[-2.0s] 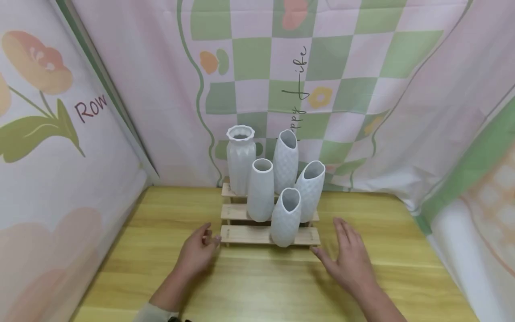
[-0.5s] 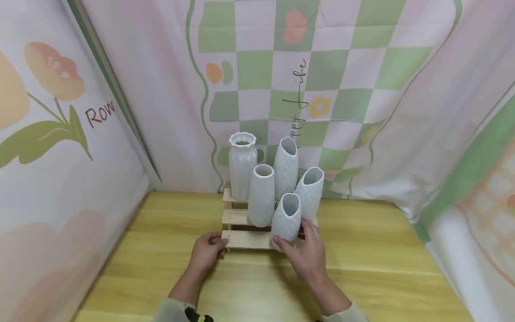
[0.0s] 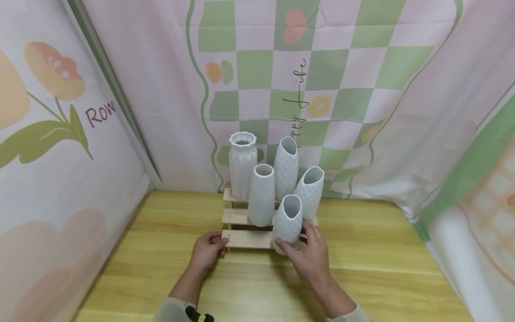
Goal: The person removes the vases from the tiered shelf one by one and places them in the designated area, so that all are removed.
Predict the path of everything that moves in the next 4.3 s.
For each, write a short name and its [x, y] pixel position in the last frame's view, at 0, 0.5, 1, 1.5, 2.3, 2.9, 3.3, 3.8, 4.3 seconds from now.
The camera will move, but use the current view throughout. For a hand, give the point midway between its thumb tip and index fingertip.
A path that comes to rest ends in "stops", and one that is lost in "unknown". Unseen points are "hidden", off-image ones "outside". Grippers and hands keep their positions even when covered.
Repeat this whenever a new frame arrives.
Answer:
white diamond-textured vase with notched rim: [287, 224] [293, 227] [305, 231] [318, 230] [335, 228] [345, 222] [347, 217] [347, 212] [345, 209]
right hand: [296, 230] [301, 236] [313, 239] [326, 238] [344, 238] [353, 231] [355, 224] [355, 218] [354, 214]

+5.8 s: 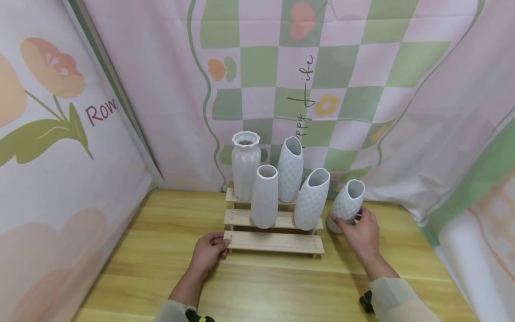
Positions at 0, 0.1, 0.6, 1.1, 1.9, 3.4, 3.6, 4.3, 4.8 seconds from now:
right hand: [355, 211] [356, 211] [358, 213] [366, 214] [355, 212] [322, 206] stops

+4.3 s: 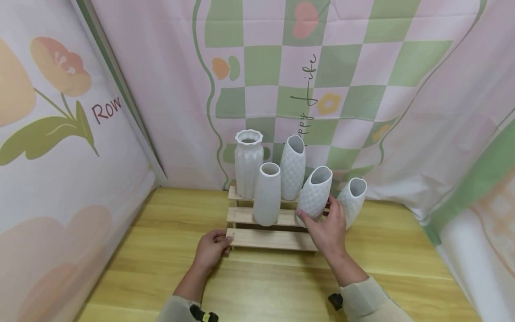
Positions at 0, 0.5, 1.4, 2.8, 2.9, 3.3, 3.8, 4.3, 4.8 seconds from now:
white diamond-textured vase with slanted rim: [314, 196] [314, 197] [316, 201] [331, 213] [332, 213] [337, 215] [344, 217] [350, 219] [357, 219]
right hand: [322, 203] [323, 203] [325, 208] [340, 222] [341, 222] [345, 223] [352, 225] [358, 226] [365, 228]

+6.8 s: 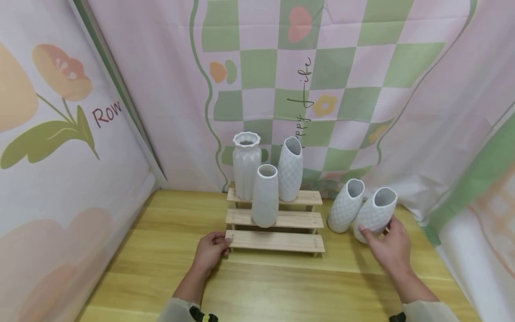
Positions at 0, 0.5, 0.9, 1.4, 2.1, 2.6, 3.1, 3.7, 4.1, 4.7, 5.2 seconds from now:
right hand: [383, 222] [383, 219] [382, 217] [383, 217] [387, 219] [393, 225] [388, 230] [358, 232] [335, 228] [315, 220] [299, 212]

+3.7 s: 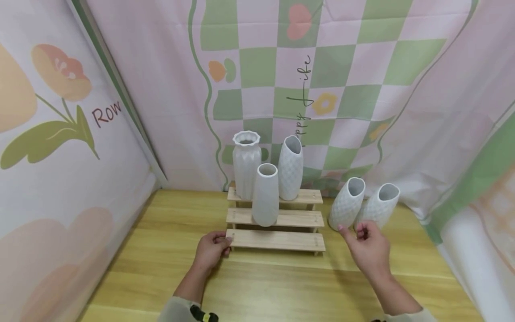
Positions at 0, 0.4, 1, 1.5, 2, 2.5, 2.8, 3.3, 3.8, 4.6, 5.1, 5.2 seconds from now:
smooth white tapered vase: [266, 195] [266, 195] [266, 195] [266, 195] [266, 195] [266, 194] [266, 195] [266, 195] [268, 198] [278, 205] [290, 209] [291, 210]
right hand: [359, 230] [336, 226] [315, 219] [300, 211] [285, 207] [279, 206] [279, 205] [279, 205] [280, 208] [289, 216] [302, 222] [304, 223]

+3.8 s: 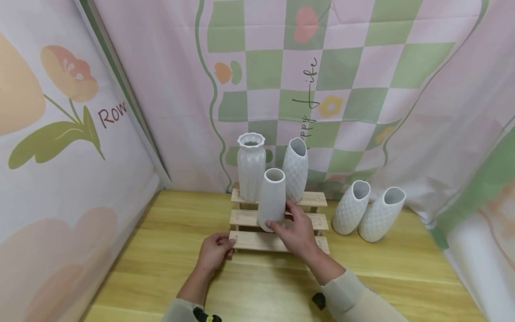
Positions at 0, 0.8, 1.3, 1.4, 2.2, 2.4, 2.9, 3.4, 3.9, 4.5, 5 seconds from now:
smooth white tapered vase: [272, 200] [282, 207] [294, 212] [296, 213] [336, 220] [349, 221] [362, 224] [359, 226] [355, 228] stops
right hand: [284, 210] [293, 218] [306, 225] [308, 226] [344, 234] [356, 237] [366, 238] stops

